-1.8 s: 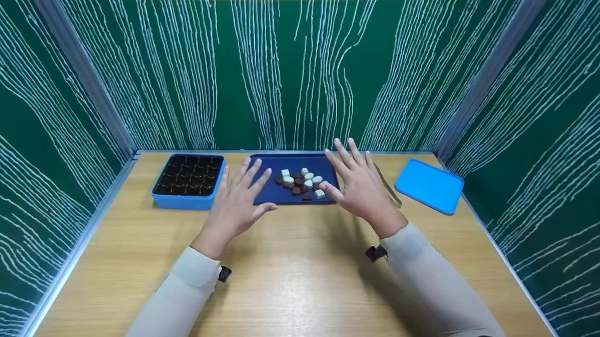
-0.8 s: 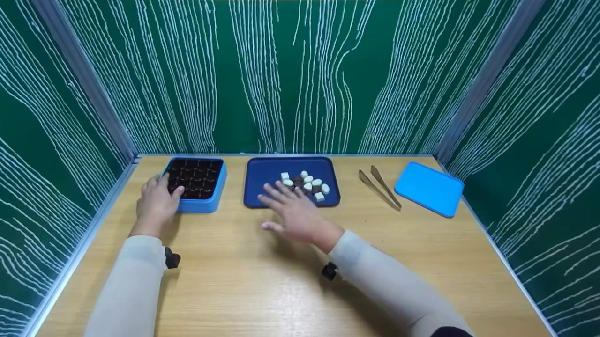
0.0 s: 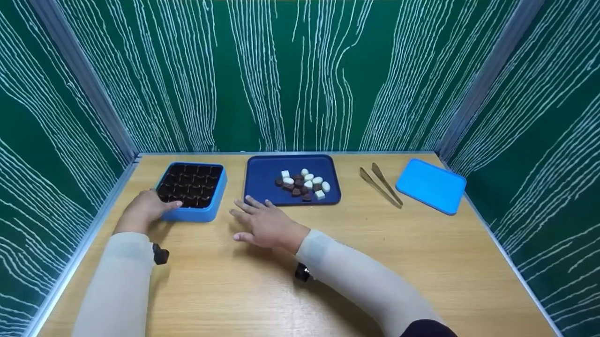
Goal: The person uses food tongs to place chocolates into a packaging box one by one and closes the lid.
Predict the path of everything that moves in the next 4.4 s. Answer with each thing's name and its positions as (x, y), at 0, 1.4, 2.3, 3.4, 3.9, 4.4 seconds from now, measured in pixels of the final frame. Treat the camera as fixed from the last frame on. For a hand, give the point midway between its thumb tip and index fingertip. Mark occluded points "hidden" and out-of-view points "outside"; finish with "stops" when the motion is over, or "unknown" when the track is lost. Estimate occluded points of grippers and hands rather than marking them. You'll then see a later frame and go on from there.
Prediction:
blue chocolate box with compartments: (191, 190) (223, 236) (279, 233) (286, 231) stops
left hand: (179, 196) (199, 241) (254, 241) (276, 226) stops
right hand: (244, 222) (268, 233) (320, 223) (351, 187) (388, 189) (389, 193)

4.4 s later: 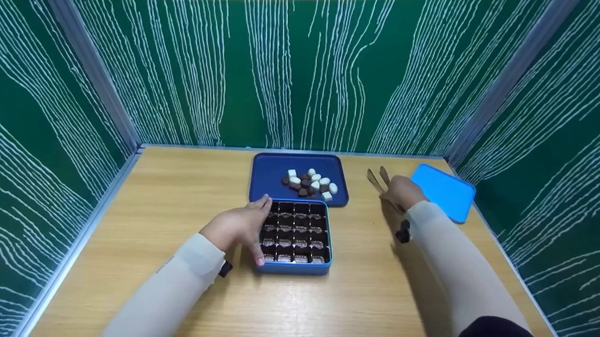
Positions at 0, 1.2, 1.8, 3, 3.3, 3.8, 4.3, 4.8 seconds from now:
brown food tongs: (384, 185) (339, 184) (341, 183) (344, 179) (337, 192) (323, 202) (320, 207) (320, 208)
oval white chocolate: (333, 188) (333, 188) (333, 187) (332, 182) (324, 196) (316, 207) (318, 212) hidden
right hand: (397, 198) (359, 183) (357, 183) (363, 179) (357, 189) (349, 193) (340, 195) (340, 193)

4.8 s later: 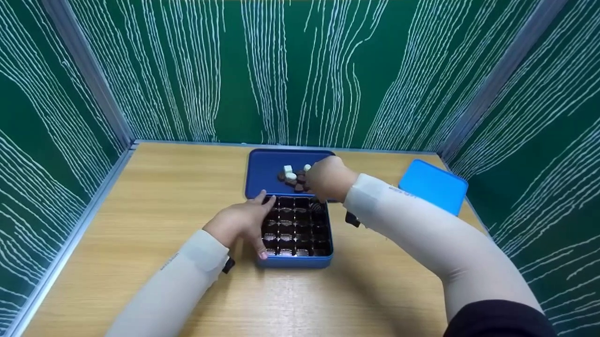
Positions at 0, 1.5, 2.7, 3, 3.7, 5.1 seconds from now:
brown food tongs: (318, 202) (333, 166) (337, 177) (337, 177) (336, 173) (302, 202)
oval white chocolate: (320, 176) (320, 176) (330, 181) (330, 180) (326, 177) (299, 208)
right hand: (336, 188) (352, 167) (358, 171) (360, 169) (359, 171) (322, 190)

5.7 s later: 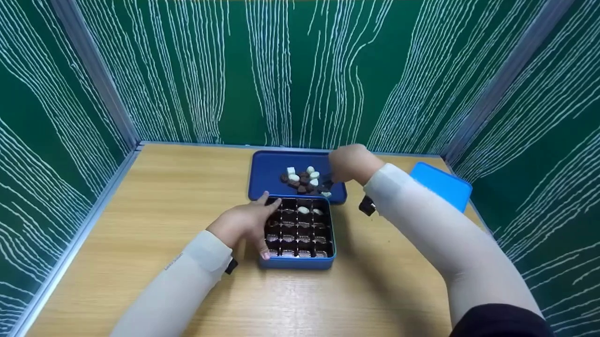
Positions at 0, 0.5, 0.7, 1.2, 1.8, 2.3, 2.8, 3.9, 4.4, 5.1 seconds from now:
brown food tongs: (330, 182) (334, 188) (334, 187) (333, 183) (297, 197) (291, 201) (290, 200) (318, 166) (324, 168) (331, 175)
square white chocolate: (325, 194) (327, 193) (327, 193) (326, 188) (289, 199) (288, 208) hidden (289, 210) stops
round white chocolate: (310, 169) (310, 169) (310, 169) (310, 169) hidden hidden hidden hidden hidden (323, 179)
oval white chocolate: (314, 174) (314, 174) (314, 174) (314, 174) (314, 174) (314, 174) (314, 174) (314, 174) (322, 177) (331, 183)
right hand: (350, 176) (353, 182) (354, 182) (355, 177) (322, 185) (308, 190) (311, 193) (339, 166) (345, 167) (347, 169)

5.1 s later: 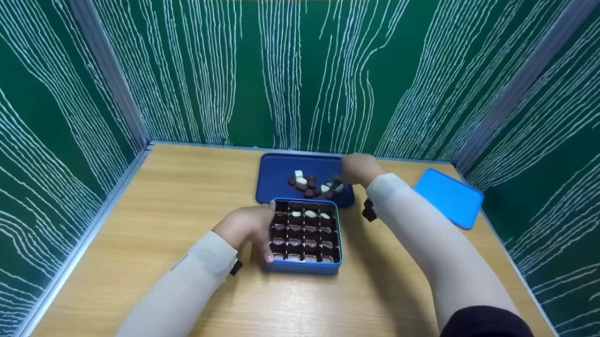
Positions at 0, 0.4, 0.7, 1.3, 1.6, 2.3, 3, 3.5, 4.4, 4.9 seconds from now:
brown food tongs: (338, 180) (338, 180) (338, 175) (301, 191) (287, 196) (281, 202) (307, 181) (352, 178) (339, 185) (339, 186)
round white chocolate: (330, 183) (330, 183) (329, 179) (290, 196) (279, 204) (280, 209) stops
right hand: (355, 174) (354, 174) (352, 172) (324, 189) (309, 194) (301, 194) (328, 180) (371, 178) (361, 184) (361, 185)

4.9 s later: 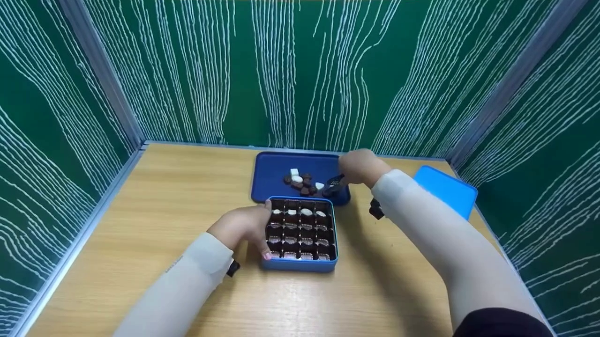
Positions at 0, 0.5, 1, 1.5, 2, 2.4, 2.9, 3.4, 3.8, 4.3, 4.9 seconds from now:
brown food tongs: (335, 183) (333, 186) (337, 188) (337, 184) (330, 214) (325, 216) (321, 219) (321, 221) (323, 212) (322, 218) (329, 173)
brown chocolate: (326, 193) (326, 192) (330, 193) (328, 191) (322, 222) (320, 224) hidden hidden hidden hidden (322, 227)
right hand: (356, 183) (357, 186) (358, 187) (360, 183) (354, 207) (347, 207) (333, 201) (340, 208) (343, 202) (340, 204) (346, 172)

